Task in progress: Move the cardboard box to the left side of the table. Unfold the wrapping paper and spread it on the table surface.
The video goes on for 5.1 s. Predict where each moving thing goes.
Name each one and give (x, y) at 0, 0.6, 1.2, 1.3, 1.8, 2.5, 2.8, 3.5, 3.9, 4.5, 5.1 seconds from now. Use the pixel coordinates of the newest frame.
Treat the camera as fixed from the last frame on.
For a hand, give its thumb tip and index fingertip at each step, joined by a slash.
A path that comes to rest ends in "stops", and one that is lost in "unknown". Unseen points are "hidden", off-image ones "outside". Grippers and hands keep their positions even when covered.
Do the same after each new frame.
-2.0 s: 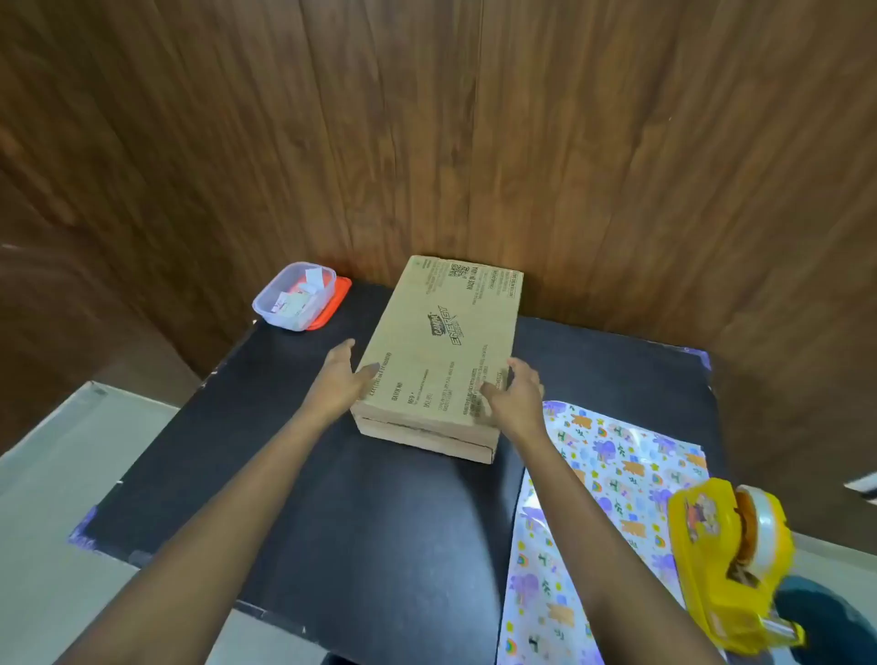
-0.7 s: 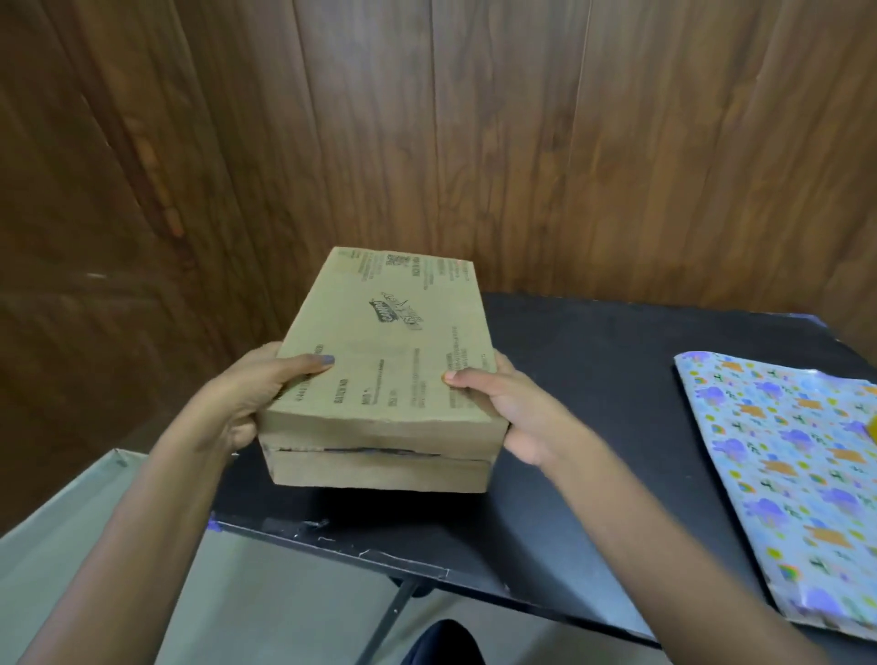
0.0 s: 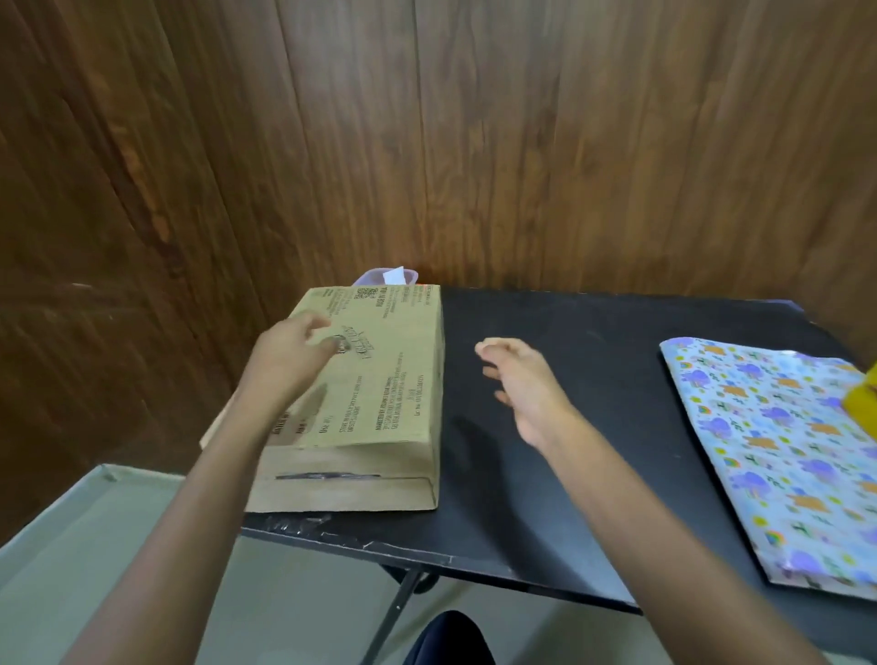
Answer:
patterned wrapping paper: (781, 452) (781, 452) (783, 462) (784, 464) (671, 432) (666, 408) (631, 364) (553, 392) (553, 371) (554, 368) (597, 354)
yellow tape dispenser: (863, 402) (863, 402) outside outside outside outside stops
left hand: (334, 334)/(329, 315) (697, 411)/(654, 381) (727, 428)/(728, 422) (723, 428)/(730, 421) (612, 398)/(618, 403) (765, 457)/(725, 450) (561, 304)/(568, 309) (431, 329)/(438, 328) (433, 324)/(433, 316) (438, 325)/(437, 317) (482, 319)/(446, 315)
right hand: (478, 346)/(476, 343) outside/(866, 386) outside outside outside outside (778, 371)/(757, 379) (604, 323)/(607, 295) (612, 301)/(597, 279) (602, 252)/(598, 247) (689, 217)/(690, 214)

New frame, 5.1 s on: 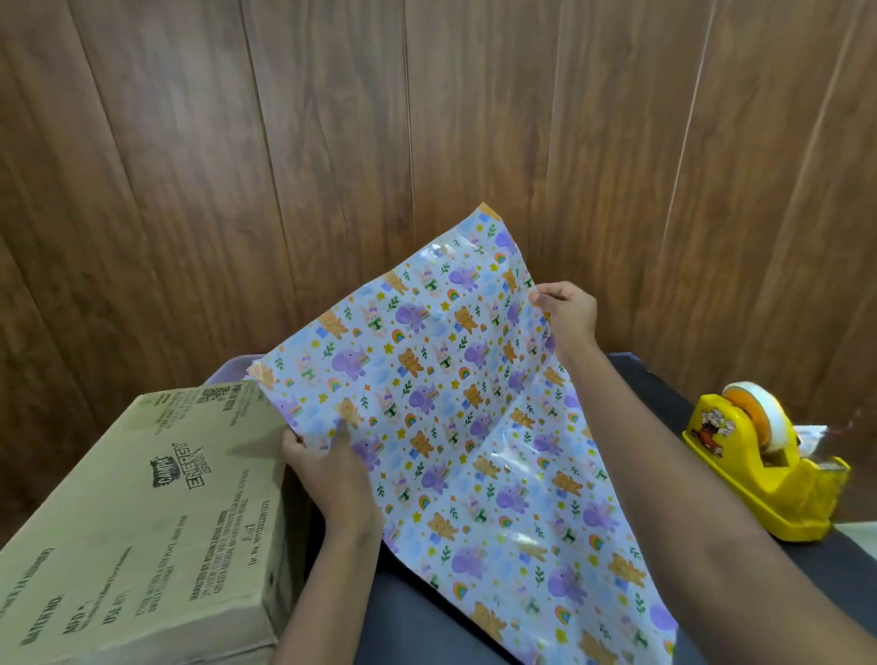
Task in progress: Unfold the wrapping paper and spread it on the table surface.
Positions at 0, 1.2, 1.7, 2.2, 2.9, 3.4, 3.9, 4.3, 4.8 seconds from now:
patterned wrapping paper: (473, 432) (482, 285) (435, 429) outside (540, 533) (510, 490) (500, 480) (496, 438) (484, 409)
left hand: (340, 418)/(302, 417) (438, 410)/(436, 429) (369, 452)/(396, 447) (242, 567)/(350, 490) (400, 534)/(407, 542) (435, 516)/(433, 510) (446, 611)/(471, 655) (409, 370)/(411, 358) (533, 568)/(495, 498)
right hand: (531, 296)/(531, 294) (510, 162)/(519, 181) (512, 454)/(503, 480) (491, 631)/(499, 575) (533, 554)/(518, 508) (523, 402)/(503, 371) (497, 347)/(478, 322) (503, 292)/(488, 264) (512, 291)/(492, 276)

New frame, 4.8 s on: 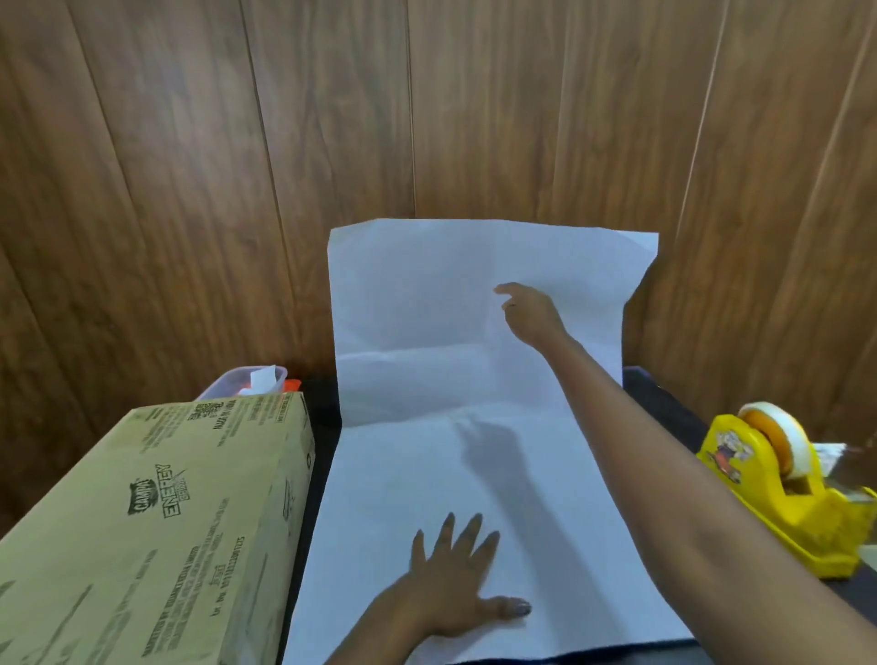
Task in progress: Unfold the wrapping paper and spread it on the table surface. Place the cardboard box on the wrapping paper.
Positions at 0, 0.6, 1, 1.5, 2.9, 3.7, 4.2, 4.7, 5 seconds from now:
brown cardboard box: (164, 535) (164, 535) (164, 535) (164, 535) (379, 454) (445, 478) (522, 487) (527, 544) (529, 539)
patterned wrapping paper: (486, 432) (514, 557) (534, 603) (523, 636) outside stops
left hand: (538, 606)/(498, 524) (492, 599)/(470, 534) (466, 614)/(444, 552) (453, 642)/(421, 572) (315, 430)/(282, 438) (400, 501)/(323, 493) (411, 504)/(399, 448) (393, 585)/(392, 508) (391, 552)/(398, 503)
right hand: (517, 305)/(496, 289) (544, 501)/(536, 485) (576, 573)/(583, 569) (565, 599)/(555, 547) (441, 484)/(432, 500) (560, 403)/(575, 400) (691, 477)/(710, 485) (719, 552)/(752, 573) (718, 550)/(755, 574)

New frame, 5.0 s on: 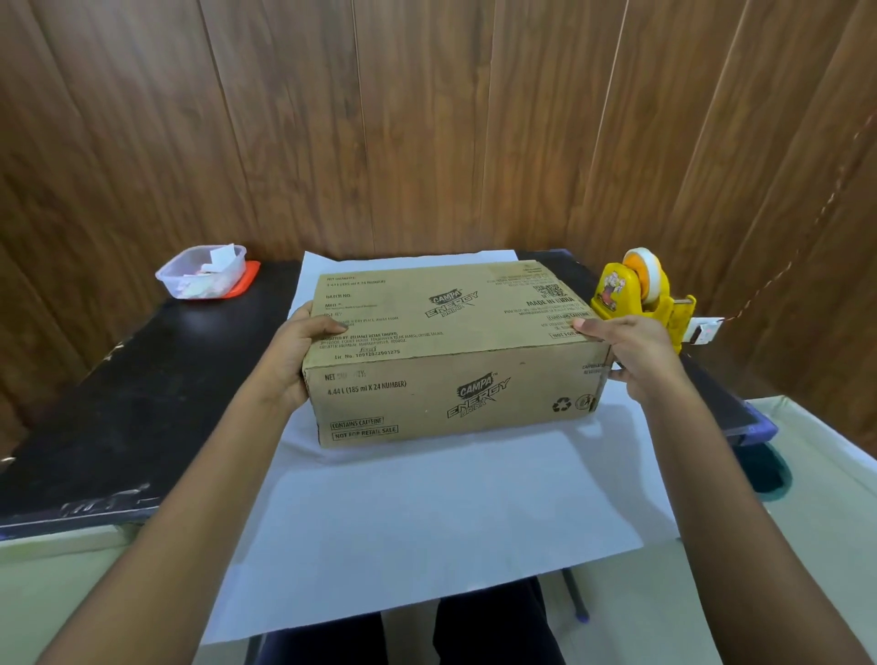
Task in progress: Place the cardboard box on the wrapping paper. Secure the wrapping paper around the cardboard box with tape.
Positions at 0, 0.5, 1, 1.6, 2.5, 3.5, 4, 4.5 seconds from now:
brown cardboard box: (455, 350) (452, 351) (459, 370) (459, 370) (459, 370) (459, 370) (462, 391) (460, 388)
patterned wrapping paper: (452, 473) (452, 473) (452, 473) (379, 286) (395, 227) (449, 309) (449, 313) (447, 316)
left hand: (344, 333)/(349, 305) (345, 335)/(346, 308) (305, 280)/(312, 274) (306, 286)/(307, 283) (287, 249)/(281, 229) (429, 394)/(433, 337) (428, 404)/(444, 348) (431, 405)/(440, 343)
right hand: (571, 316)/(591, 328) (561, 317)/(575, 326) (490, 263)/(479, 262) (408, 253)/(408, 254) (444, 160)/(450, 153) (493, 325)/(491, 340) (490, 368)/(477, 358) (484, 410)/(492, 406)

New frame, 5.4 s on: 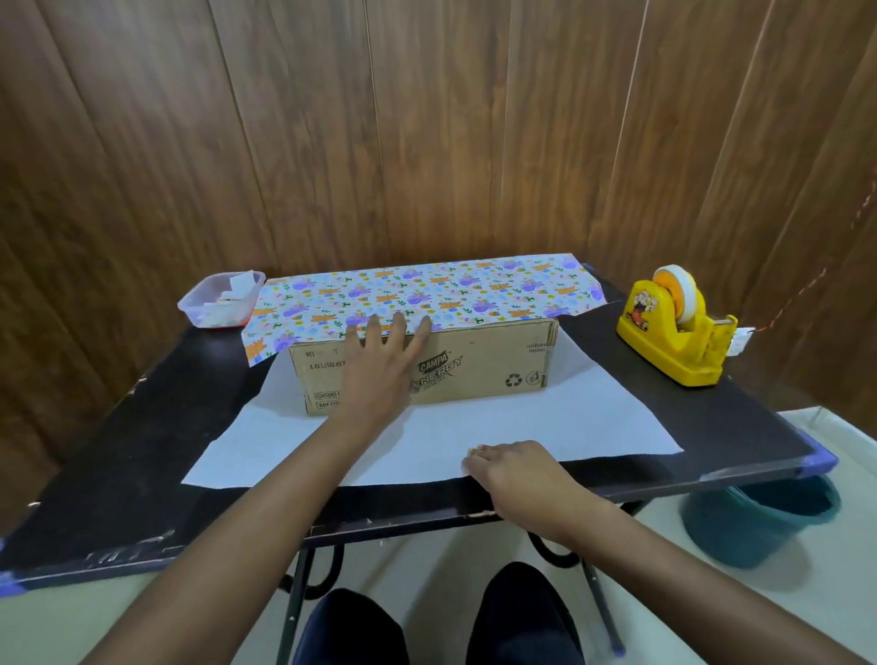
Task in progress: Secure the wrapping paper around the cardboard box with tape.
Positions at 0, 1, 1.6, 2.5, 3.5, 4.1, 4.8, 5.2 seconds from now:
left hand: (412, 395)/(416, 319) (406, 408)/(411, 328) (406, 402)/(407, 328) (357, 371)/(313, 356) (358, 366)/(304, 345) (397, 359)/(387, 321) (400, 369)/(401, 318) (398, 363)/(399, 308)
right hand: (517, 504)/(500, 505) (460, 385)/(457, 394) (537, 303)/(539, 289) (529, 321)/(525, 315) (541, 321)/(544, 318) (551, 331)/(565, 316) (427, 312)/(429, 314) (433, 307)/(447, 324)

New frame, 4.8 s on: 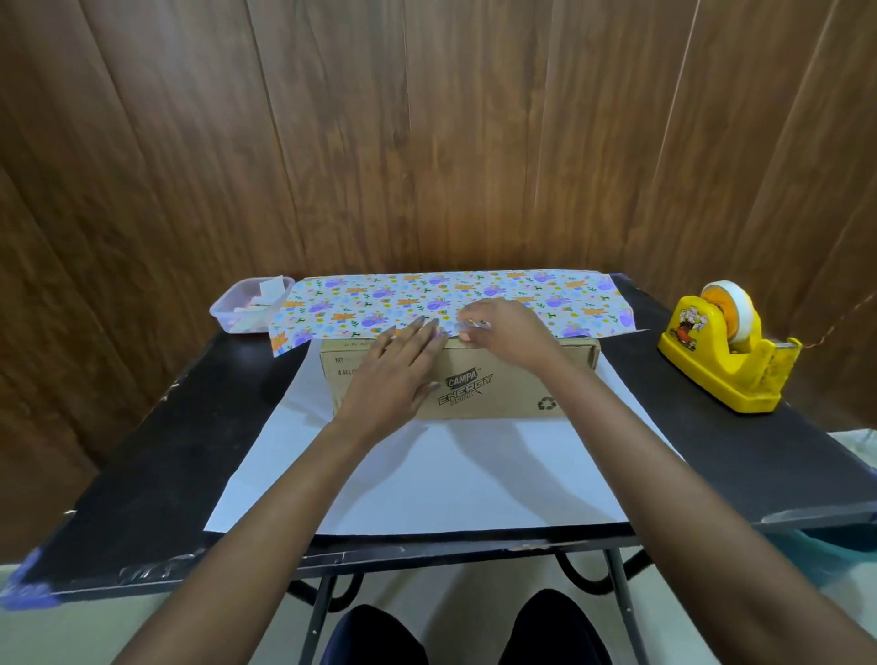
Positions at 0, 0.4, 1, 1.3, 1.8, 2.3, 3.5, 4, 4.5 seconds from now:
patterned wrapping paper: (459, 439) (454, 436) (460, 438) (463, 436) (440, 449) (464, 440) (468, 444) (462, 447) (458, 448)
left hand: (432, 384)/(435, 332) (431, 378)/(434, 322) (429, 389)/(426, 348) (435, 375)/(422, 347) (443, 378)/(458, 322) (444, 387)/(453, 326) (459, 392)/(460, 338) (475, 383)/(474, 332) (477, 383)/(474, 332)
right hand: (462, 327)/(463, 328) (470, 322)/(483, 340) (473, 342)/(478, 350) (468, 365)/(465, 320) (451, 403)/(462, 411) (447, 521)/(446, 496) (510, 365)/(512, 317) (755, 318)/(766, 321) (723, 357)/(758, 364)

